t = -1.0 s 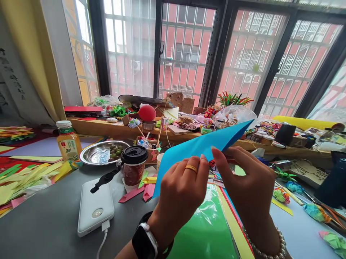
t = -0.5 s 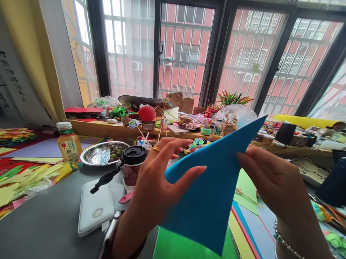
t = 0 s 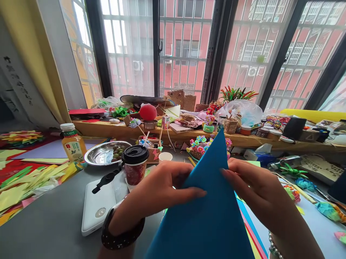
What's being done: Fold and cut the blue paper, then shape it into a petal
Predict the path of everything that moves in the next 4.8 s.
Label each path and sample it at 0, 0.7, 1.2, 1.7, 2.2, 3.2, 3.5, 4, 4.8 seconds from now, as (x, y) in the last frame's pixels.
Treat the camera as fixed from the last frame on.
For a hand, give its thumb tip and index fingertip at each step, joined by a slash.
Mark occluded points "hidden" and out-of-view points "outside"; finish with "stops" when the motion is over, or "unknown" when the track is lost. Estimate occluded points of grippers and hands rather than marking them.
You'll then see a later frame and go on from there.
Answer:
blue paper sheet: (208, 209) (205, 223) (205, 224) (206, 228) (207, 229) (205, 227) (206, 227) (207, 222) (208, 221)
right hand: (222, 172)/(232, 191) (217, 202)/(231, 224) (218, 205)/(231, 226) (219, 213)/(230, 233) (219, 211)/(232, 235) (219, 209)/(233, 229) (219, 208)/(235, 230) (222, 202)/(229, 217) (223, 197)/(231, 217)

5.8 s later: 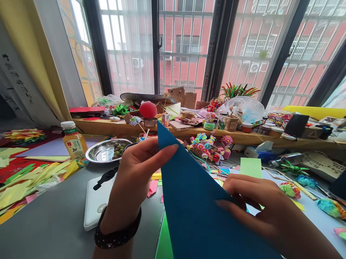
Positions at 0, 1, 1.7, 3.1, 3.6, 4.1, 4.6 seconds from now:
blue paper sheet: (200, 209) (200, 198) (201, 199) (203, 197) (208, 177) (207, 180) (212, 172)
left hand: (179, 147)/(178, 145) (201, 159)/(194, 153) (199, 155)/(191, 150) (195, 152)/(190, 148) (189, 154)/(191, 148) (184, 152)/(181, 151) (176, 154)/(175, 150)
right hand: (221, 199)/(229, 213) (228, 186)/(230, 200) (230, 183)/(230, 194) (227, 180)/(226, 187) (231, 161)/(227, 160) (231, 153)/(228, 154) (240, 149)/(238, 149)

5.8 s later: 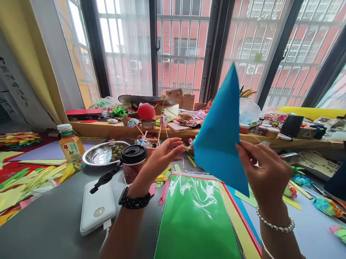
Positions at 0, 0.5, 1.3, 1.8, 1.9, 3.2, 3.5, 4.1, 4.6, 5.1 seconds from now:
blue paper sheet: (222, 140) (193, 139) (204, 204) (206, 196) (209, 192) (215, 191) (212, 191) (207, 203) (212, 215) (211, 221)
left hand: (185, 147)/(182, 141) (191, 146)/(194, 148) (197, 180)/(207, 175) (198, 172)/(200, 174) (197, 168)/(191, 170) (199, 163)/(198, 161) (195, 161)/(194, 157) (194, 164)/(193, 160) (190, 163)/(189, 159) (183, 162)/(184, 159)
right hand: (238, 149)/(234, 143) (193, 169)/(191, 163) (215, 165)/(211, 160) (218, 162)/(215, 158) (219, 162)/(217, 159) (223, 147)/(218, 145) (216, 142)/(212, 141) (207, 144)/(205, 144) (202, 156)/(201, 156) (196, 168)/(195, 171)

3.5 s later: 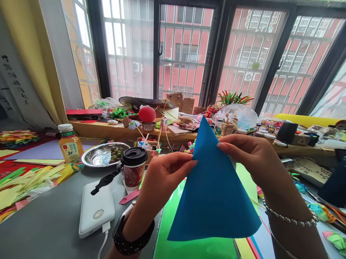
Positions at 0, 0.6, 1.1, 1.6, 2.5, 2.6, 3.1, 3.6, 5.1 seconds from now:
blue paper sheet: (214, 193) (210, 203) (215, 215) (214, 220) (212, 224) (212, 224) (216, 223) (216, 225) (188, 190)
left hand: (198, 164)/(197, 161) (198, 167)/(197, 163) (195, 166)/(193, 162) (188, 165)/(189, 162) (186, 161)/(186, 167) (185, 161)/(186, 164) (173, 150)/(188, 161) (190, 165)/(184, 179) (153, 142)/(150, 146)
right hand: (218, 147)/(214, 146) (210, 149)/(208, 149) (206, 160)/(204, 160) (199, 171)/(198, 174) (196, 175)/(196, 181) (195, 176)/(195, 182) (196, 177)/(195, 182) (197, 176)/(197, 182) (223, 182)/(223, 188)

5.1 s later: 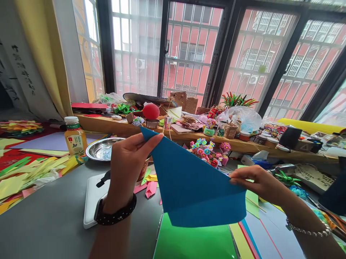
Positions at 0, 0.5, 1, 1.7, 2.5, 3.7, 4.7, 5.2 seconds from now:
blue paper sheet: (196, 187) (192, 181) (214, 174) (209, 231) (200, 242) (203, 250) (194, 242) (194, 242)
left hand: (163, 137)/(160, 141) (161, 135)/(159, 135) (167, 144)/(165, 142) (189, 189)/(188, 180) (186, 244)/(185, 214) outside/(187, 243) (201, 249)/(197, 223) (205, 252)/(206, 220)
right hand: (229, 181)/(228, 187) (234, 181)/(233, 186) (253, 159)/(249, 162) (235, 214)/(236, 223) (209, 245)/(201, 211) (213, 238)/(202, 216) (214, 250)/(204, 217) (209, 231)/(204, 204)

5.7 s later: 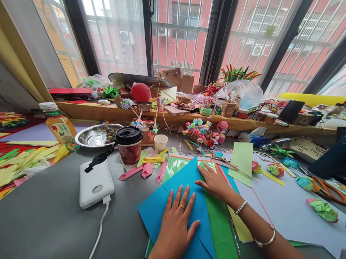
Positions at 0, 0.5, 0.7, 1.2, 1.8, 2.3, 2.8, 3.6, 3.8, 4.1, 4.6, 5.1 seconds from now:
blue paper sheet: (187, 212) (186, 211) (186, 211) (186, 209) (189, 210) (202, 218) (212, 218) (185, 216) (176, 215) (177, 213) (177, 214) (179, 216)
flat pale wooden stick: (185, 156) (185, 156) (185, 156) (185, 156) (185, 156) (185, 156) (185, 156) (185, 156) (185, 156) (185, 156) (214, 147) (194, 157)
left hand: (198, 219)/(199, 194) (198, 219)/(199, 194) (198, 220)/(198, 194) (199, 222)/(199, 195) (187, 170)/(188, 160) (195, 174)/(198, 174) (201, 189)/(199, 193) (176, 183)/(167, 183) (171, 180)/(168, 176) (174, 183)/(175, 169) (177, 175)/(178, 164) (195, 185)/(190, 169)
right hand: (196, 181)/(196, 166) (192, 174)/(194, 161) (191, 171)/(194, 159) (195, 160)/(197, 158) (210, 156)/(209, 156) (216, 154)/(214, 155) (214, 147)/(215, 152) (207, 170)/(208, 174) (220, 163)/(217, 163) (222, 162)/(219, 164) (219, 153)/(217, 156) (200, 161)/(199, 163)

